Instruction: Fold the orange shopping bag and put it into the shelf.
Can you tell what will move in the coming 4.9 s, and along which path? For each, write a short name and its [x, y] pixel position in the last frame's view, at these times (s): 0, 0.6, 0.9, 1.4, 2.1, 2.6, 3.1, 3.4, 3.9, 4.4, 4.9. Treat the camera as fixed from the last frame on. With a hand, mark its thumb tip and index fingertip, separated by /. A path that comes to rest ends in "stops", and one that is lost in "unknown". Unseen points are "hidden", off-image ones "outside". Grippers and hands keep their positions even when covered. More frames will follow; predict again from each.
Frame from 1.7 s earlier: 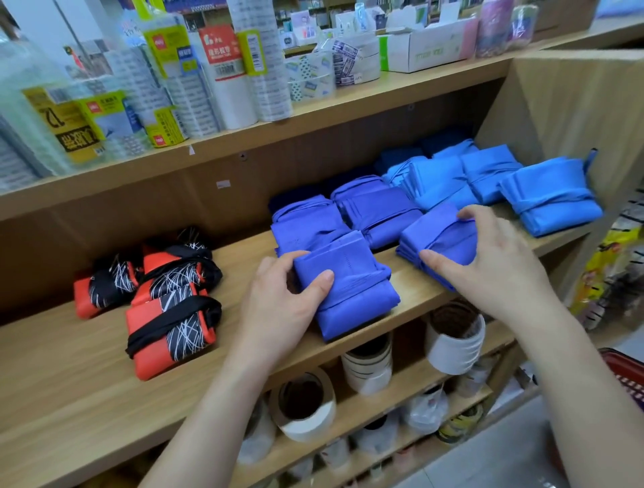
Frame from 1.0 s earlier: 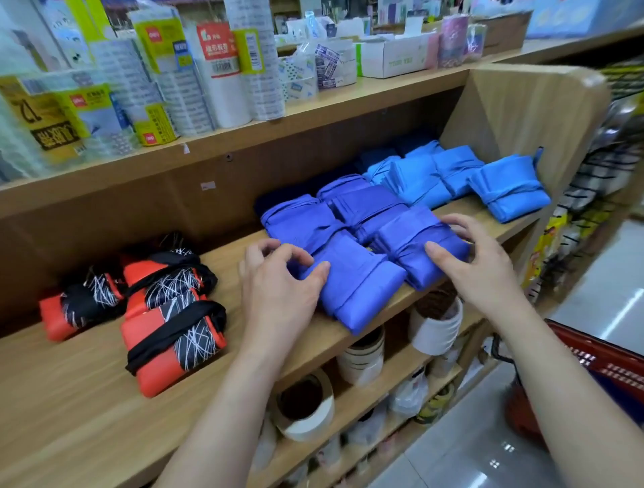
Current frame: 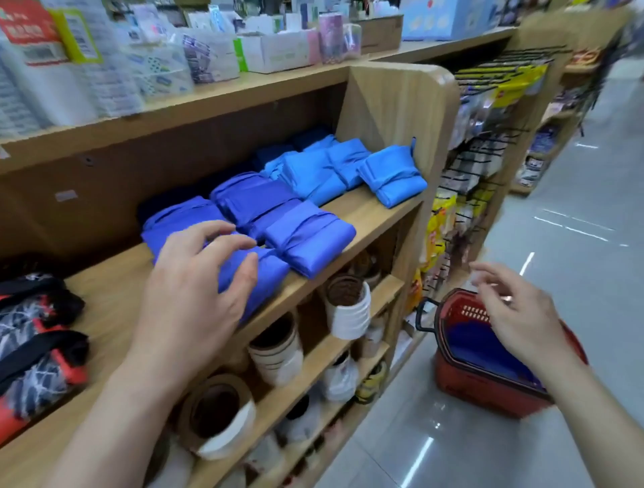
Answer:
orange shopping bag with black handles: hidden hidden hidden [497, 364] [518, 320] [565, 280] [596, 259] [609, 246] [556, 285] [452, 468] outside
left hand: [250, 257]/[248, 247] [509, 330]/[516, 328] [503, 325]/[508, 328] [486, 361]/[487, 363] [511, 308]/[514, 296] [544, 284]/[528, 264] [552, 238]/[563, 244] [556, 238]/[542, 218] [505, 304]/[510, 312] outside unknown
right hand: [477, 283]/[463, 268] outside outside [533, 362]/[529, 359] [534, 340]/[528, 335] [561, 255]/[553, 253] [589, 263]/[551, 228] [582, 223]/[577, 223] [513, 226]/[506, 194] [375, 346]/[365, 344] [7, 293]/[17, 311]

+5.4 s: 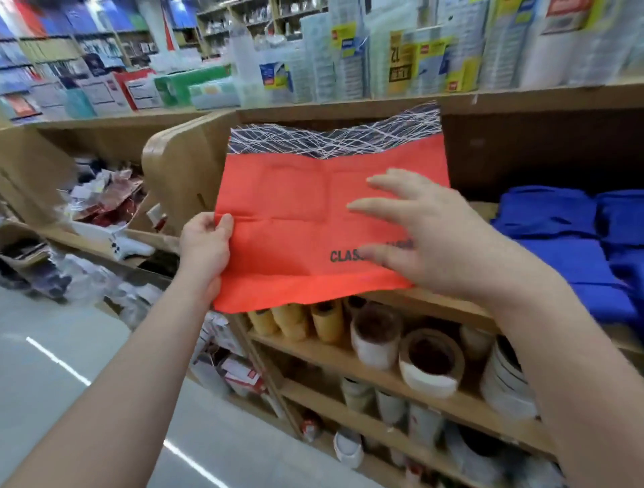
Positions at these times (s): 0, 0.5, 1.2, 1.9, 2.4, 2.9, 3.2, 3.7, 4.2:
orange shopping bag with black handles: [327, 216] [312, 216] [331, 214] [313, 236] [320, 244] [308, 242] [315, 245] [323, 251] [283, 242]
left hand: [228, 214]/[231, 220] [227, 322]/[273, 260] [258, 250]/[277, 241] [246, 233]/[244, 234] [259, 246]/[265, 231] [246, 244]/[249, 237] [259, 227]/[249, 224] [258, 238]/[290, 238] [292, 247]/[312, 234]
right hand: [352, 249]/[343, 200] [339, 326]/[342, 256] [395, 268]/[386, 249] [386, 269]/[391, 268] [391, 268]/[397, 235] [367, 286]/[373, 273] [384, 248]/[407, 247] [385, 247]/[411, 219] [296, 203]/[287, 172]

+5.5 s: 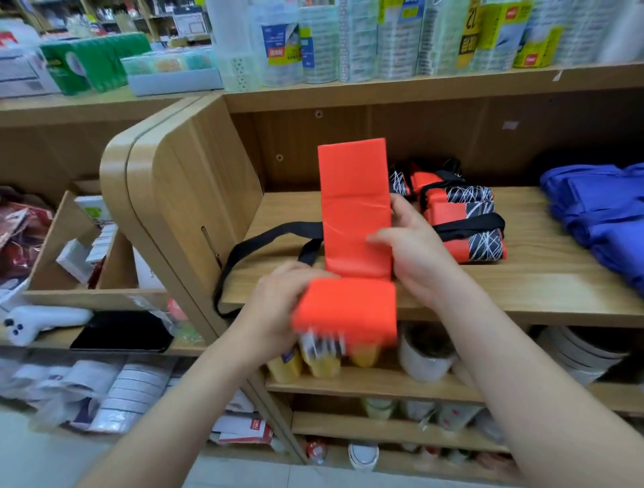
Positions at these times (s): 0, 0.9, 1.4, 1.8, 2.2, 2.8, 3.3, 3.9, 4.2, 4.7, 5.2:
orange shopping bag with black handles: [354, 262] [369, 262] [386, 250] [388, 244] [418, 251] [478, 285] [516, 282] [579, 277] [551, 290] [548, 346] outside
left hand: [334, 294]/[352, 280] [350, 259]/[356, 251] [358, 290]/[374, 264] [368, 246]/[367, 228] [428, 258]/[399, 251] [407, 299]/[395, 266] [343, 220]/[353, 218] [379, 289]/[372, 278] [366, 146]/[403, 177] [393, 221]/[408, 189] [467, 290]/[465, 273]
right hand: [367, 239]/[362, 203] [361, 206]/[373, 189] [383, 218]/[398, 189] [431, 203]/[392, 209] [475, 218]/[430, 220] [440, 276]/[455, 264] [483, 294]/[492, 249] [526, 279]/[532, 247] [489, 294]/[481, 193] [483, 300]/[475, 315] [534, 333]/[516, 352]

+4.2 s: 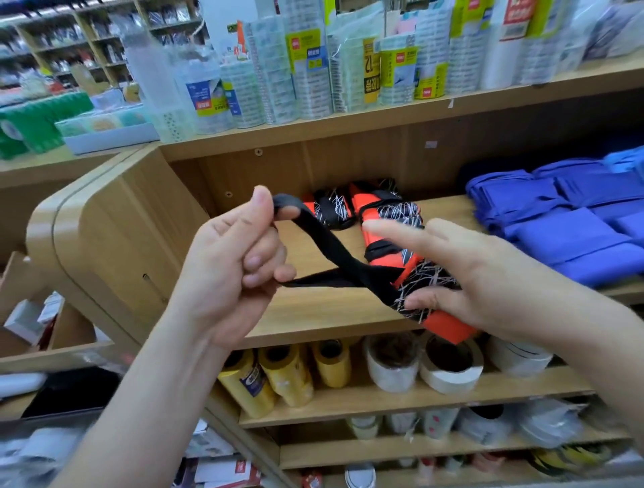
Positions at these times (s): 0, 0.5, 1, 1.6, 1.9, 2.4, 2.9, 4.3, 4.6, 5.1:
orange shopping bag with black handles: [435, 297] [448, 345] [508, 374] [440, 325] [442, 326] [476, 349] [473, 355] [473, 346] [409, 306] [386, 293]
left hand: [263, 191]/[297, 214] [303, 252]/[319, 220] [359, 308]/[358, 293] [315, 184]/[379, 185] [322, 249]/[334, 225] [350, 343]/[365, 270] [323, 241]/[332, 222] [316, 203]/[340, 214] [325, 205]/[378, 209] [343, 259]/[340, 253]
right hand: [402, 304]/[370, 219] [393, 311]/[393, 325] [431, 336]/[420, 356] [393, 319]/[342, 260] [400, 288]/[379, 280] [429, 292]/[421, 303] [433, 307]/[397, 271] [437, 295]/[384, 254] [405, 310]/[346, 258] [382, 288]/[384, 262]

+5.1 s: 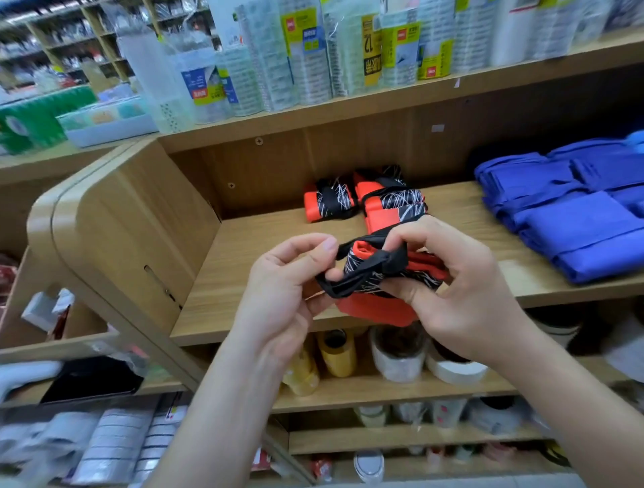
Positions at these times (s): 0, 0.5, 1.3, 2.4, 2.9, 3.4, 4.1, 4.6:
orange shopping bag with black handles: [382, 284] [396, 269] [403, 269] [386, 252] [382, 327] [378, 278] [362, 265] [362, 271]
left hand: [339, 249]/[336, 242] [365, 257]/[370, 240] [388, 285]/[362, 282] [383, 259]/[366, 216] [398, 313]/[395, 256] [381, 302]/[375, 223] [350, 222]/[366, 231] [348, 233]/[362, 232]
right hand: [380, 278]/[380, 251] [398, 247]/[401, 212] [394, 261]/[406, 224] [401, 225]/[406, 205] [365, 271]/[362, 265] [393, 279]/[372, 248] [385, 253]/[372, 211] [397, 249]/[376, 231]

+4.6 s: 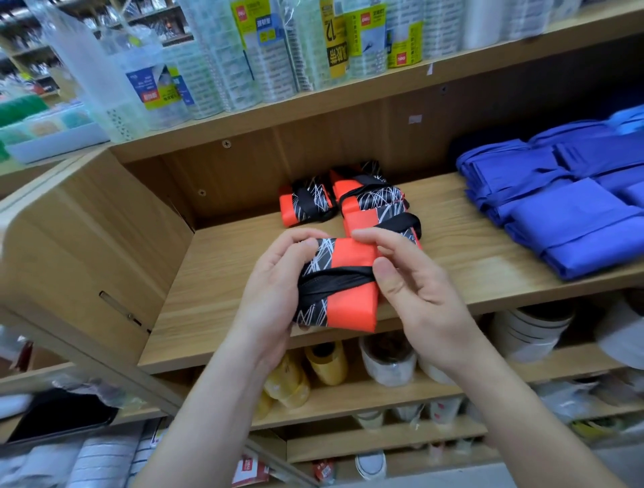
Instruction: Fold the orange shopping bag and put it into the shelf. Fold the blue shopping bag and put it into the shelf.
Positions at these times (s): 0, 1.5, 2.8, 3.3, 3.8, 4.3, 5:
orange shopping bag with black handles: [336, 284] [316, 223] hidden hidden hidden hidden hidden
left hand: [320, 242]/[334, 241] [317, 226]/[300, 196] outside outside outside outside outside
right hand: [372, 258]/[348, 239] [379, 224]/[385, 199] outside outside outside outside outside

